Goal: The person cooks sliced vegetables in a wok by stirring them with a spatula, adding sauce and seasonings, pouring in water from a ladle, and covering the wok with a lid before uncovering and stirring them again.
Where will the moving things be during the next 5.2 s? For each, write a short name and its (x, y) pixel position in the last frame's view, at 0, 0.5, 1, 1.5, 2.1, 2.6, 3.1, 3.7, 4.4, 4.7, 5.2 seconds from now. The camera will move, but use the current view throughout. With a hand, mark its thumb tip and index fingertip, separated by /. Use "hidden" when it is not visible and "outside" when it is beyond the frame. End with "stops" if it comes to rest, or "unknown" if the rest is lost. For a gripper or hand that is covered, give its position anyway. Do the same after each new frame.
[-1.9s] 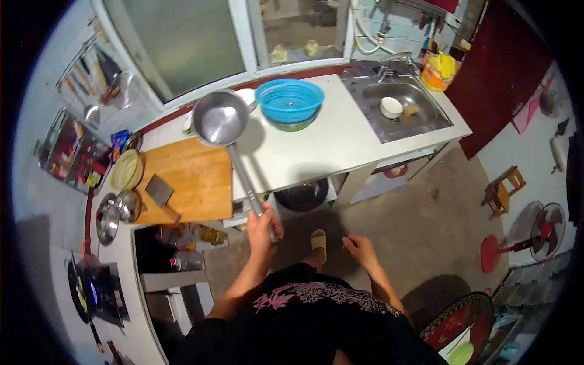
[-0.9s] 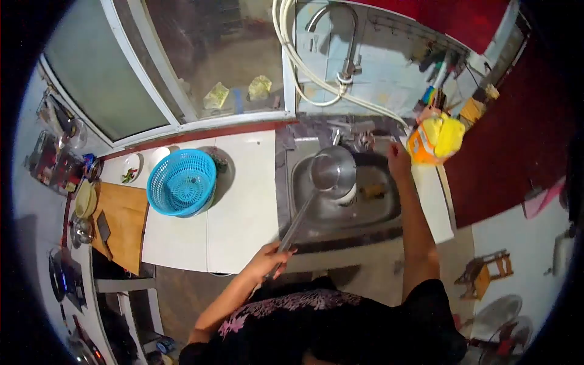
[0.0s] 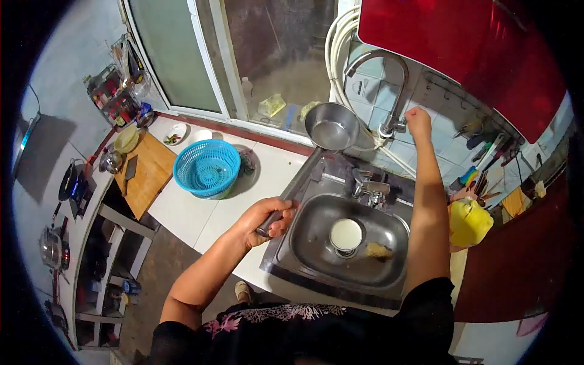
long-handled steel water ladle: (324, 141) (327, 140) (317, 144) (313, 144) (204, 172) (69, 200) (47, 195) (44, 186) (41, 198) (44, 205) (46, 207)
left hand: (287, 202)/(296, 206) (288, 201)/(300, 205) (290, 200)/(301, 206) (294, 195)/(303, 202) (201, 214)/(206, 221) (78, 228)/(80, 230) (52, 213)/(54, 212) (48, 201)/(50, 200) (43, 215)/(45, 214) (46, 220)/(48, 219) (48, 221)/(51, 221)
right hand: (407, 112)/(410, 115) (403, 138)/(406, 137) (401, 134)/(405, 142) (407, 119)/(410, 123) (368, 129)/(370, 137) (120, 195)/(124, 200) (89, 207)/(91, 210) (78, 195)/(79, 197) (71, 167)/(70, 165) (67, 162)/(65, 161) (69, 165)/(69, 165)

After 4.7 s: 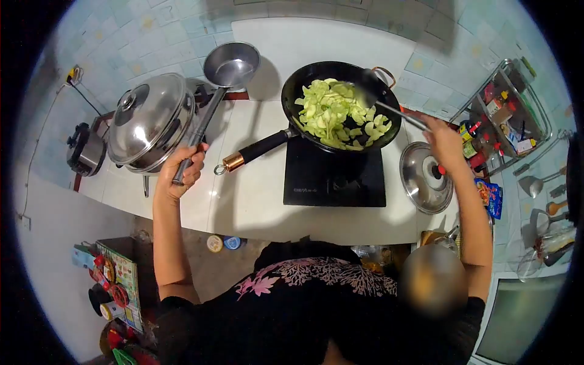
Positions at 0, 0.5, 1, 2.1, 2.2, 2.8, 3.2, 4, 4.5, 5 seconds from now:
long-handled steel water ladle: (224, 82) (226, 87) (231, 84) (237, 80) (236, 80) (234, 84) (234, 95) (256, 129) (256, 132) (256, 135)
metal spatula: (385, 106) (370, 105) (398, 90) (392, 106) (379, 103) (406, 93) (366, 117) (402, 126) (372, 109) (372, 68)
sliced green vegetables: (338, 113) (333, 113) (330, 118) (334, 103) (332, 102) (329, 113) (317, 108) (326, 111) (327, 96) (336, 114)
left hand: (191, 146)/(204, 148) (200, 152)/(211, 152) (203, 148)/(214, 149) (204, 146)/(216, 147) (203, 147)/(215, 148) (204, 147)/(216, 147) (208, 155)/(219, 155) (252, 182)/(257, 180) (258, 193)/(255, 192) (257, 199)/(250, 191)
right hand: (429, 134)/(426, 120) (406, 121)/(403, 113) (447, 100)/(439, 87) (426, 116)/(425, 109) (411, 120)/(408, 107) (457, 102)/(444, 87) (398, 132)/(396, 125) (446, 128)/(441, 119) (405, 132)/(403, 118) (421, 88)/(408, 71)

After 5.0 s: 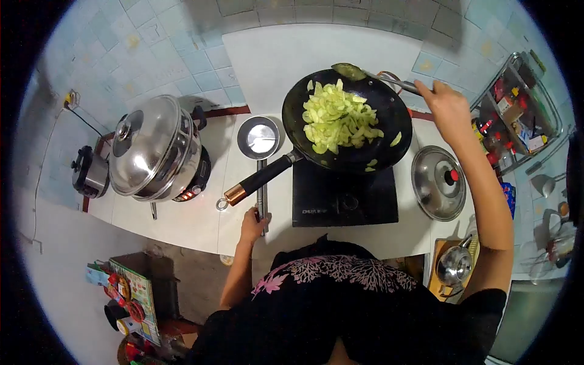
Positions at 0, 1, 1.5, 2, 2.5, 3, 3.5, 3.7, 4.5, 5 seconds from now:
long-handled steel water ladle: (260, 153) (261, 151) (263, 210) stops
metal spatula: (378, 78) (382, 134) stops
soy sauce bottle with red cap and yellow label: (476, 131) (476, 131) (479, 130) (475, 126) (474, 123) (487, 154) (454, 170) (442, 160) (427, 149) (427, 144)
left hand: (266, 219)/(259, 211) (262, 220)/(252, 210) (208, 232)/(199, 228) (197, 237)/(188, 232) (173, 178)/(162, 165) (504, 103)/(503, 91) (480, 102)/(475, 93) (438, 82)/(415, 77) (378, 46)/(352, 65) (376, 54)/(353, 69)
right hand: (434, 101)/(419, 82) (463, 146)/(460, 138) (482, 123)/(485, 125) (476, 119)/(476, 123) (484, 119)/(482, 124) (516, 140)/(513, 148) (487, 129)/(484, 149) (450, 107)/(459, 130) (399, 108)/(422, 121) (397, 104)/(422, 115)

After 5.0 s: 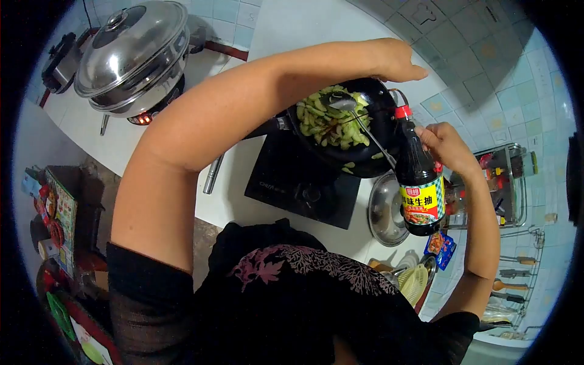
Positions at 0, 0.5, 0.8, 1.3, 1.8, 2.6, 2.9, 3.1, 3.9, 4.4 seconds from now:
metal spatula: (367, 130) (367, 130) (367, 130) (367, 130) (367, 130) (367, 130) (367, 130) (367, 130) (367, 130) (395, 125)
soy sauce bottle with red cap and yellow label: (419, 176) (422, 176) (426, 175) (468, 205) (426, 172) (417, 162) (442, 168) (452, 177) (451, 183) (451, 183)
left hand: (424, 77)/(392, 74) (409, 98)/(400, 90) (418, 102)/(416, 95) (490, 158)/(492, 143) (444, 160)/(461, 139) (309, 158)/(322, 128) (302, 155)/(304, 126) (315, 164)/(300, 128) (278, 162)/(286, 135) (229, 150)/(232, 125)
right hand: (415, 128)/(428, 150) (418, 127)/(431, 148) (430, 126)/(437, 149) (493, 173)/(488, 193) (443, 158)/(438, 168) (433, 158)/(428, 160) (450, 168)/(448, 169) (457, 176)/(456, 177) (450, 166)/(450, 159) (427, 175)/(430, 159)

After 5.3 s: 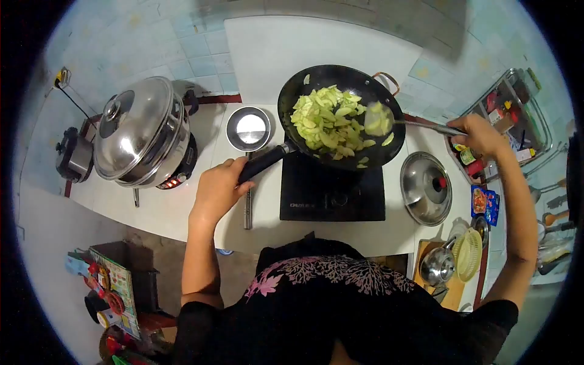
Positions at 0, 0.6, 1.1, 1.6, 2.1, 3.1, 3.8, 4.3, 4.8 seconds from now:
long-handled steel water ladle: (248, 141) (248, 141) (248, 141) (248, 141) (249, 142) (238, 126) (254, 87) (290, 104) (296, 105)
metal spatula: (415, 123) (389, 122) (395, 122) (400, 118) (366, 134) (407, 130) (389, 100) (403, 114) (403, 114)
sliced green vegetables: (330, 121) (331, 110) (335, 110) (331, 125) (321, 113) (350, 130) (341, 117) (366, 128) (366, 128)
left hand: (250, 185)/(244, 162) (251, 185)/(245, 163) (251, 185)/(248, 160) (250, 183)/(246, 157) (258, 208)/(241, 197) (219, 192)/(221, 188) (188, 193)/(192, 174) (200, 198)/(204, 171) (202, 202)/(205, 171)
right hand: (456, 141)/(451, 128) (420, 132)/(423, 143) (422, 140)/(421, 135) (444, 138)/(434, 120) (397, 155)/(393, 146) (460, 148)/(449, 129) (432, 131)/(429, 114) (438, 142)/(437, 126) (439, 143)/(438, 126)

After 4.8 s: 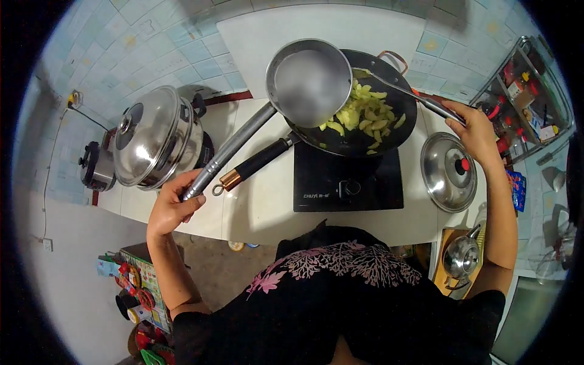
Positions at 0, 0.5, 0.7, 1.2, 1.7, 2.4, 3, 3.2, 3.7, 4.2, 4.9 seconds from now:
long-handled steel water ladle: (289, 97) (291, 97) (292, 97) (292, 98) (296, 92) (370, 52) (386, 44) (387, 45) (393, 45) (400, 55) (399, 64)
metal spatula: (406, 92) (407, 94) (407, 96) (409, 98) (410, 107) (402, 139) (406, 140) (405, 140) (406, 141) (404, 141) (399, 144)
left hand: (204, 201)/(205, 172) (204, 200)/(204, 171) (203, 200)/(203, 171) (203, 199)/(200, 171) (205, 197)/(209, 169) (286, 108)/(291, 91) (313, 90)/(315, 76) (313, 90)/(315, 74) (316, 90)/(318, 71) (318, 99)/(323, 79) (299, 121)/(306, 95)
right hand: (449, 121)/(447, 103) (450, 124)/(448, 106) (450, 125)/(448, 107) (448, 126)/(446, 108) (447, 135)/(445, 119) (451, 179)/(451, 159) (448, 177)/(449, 159) (449, 178)/(449, 160) (448, 179)/(449, 162) (446, 180)/(446, 161) (442, 180)/(442, 162)

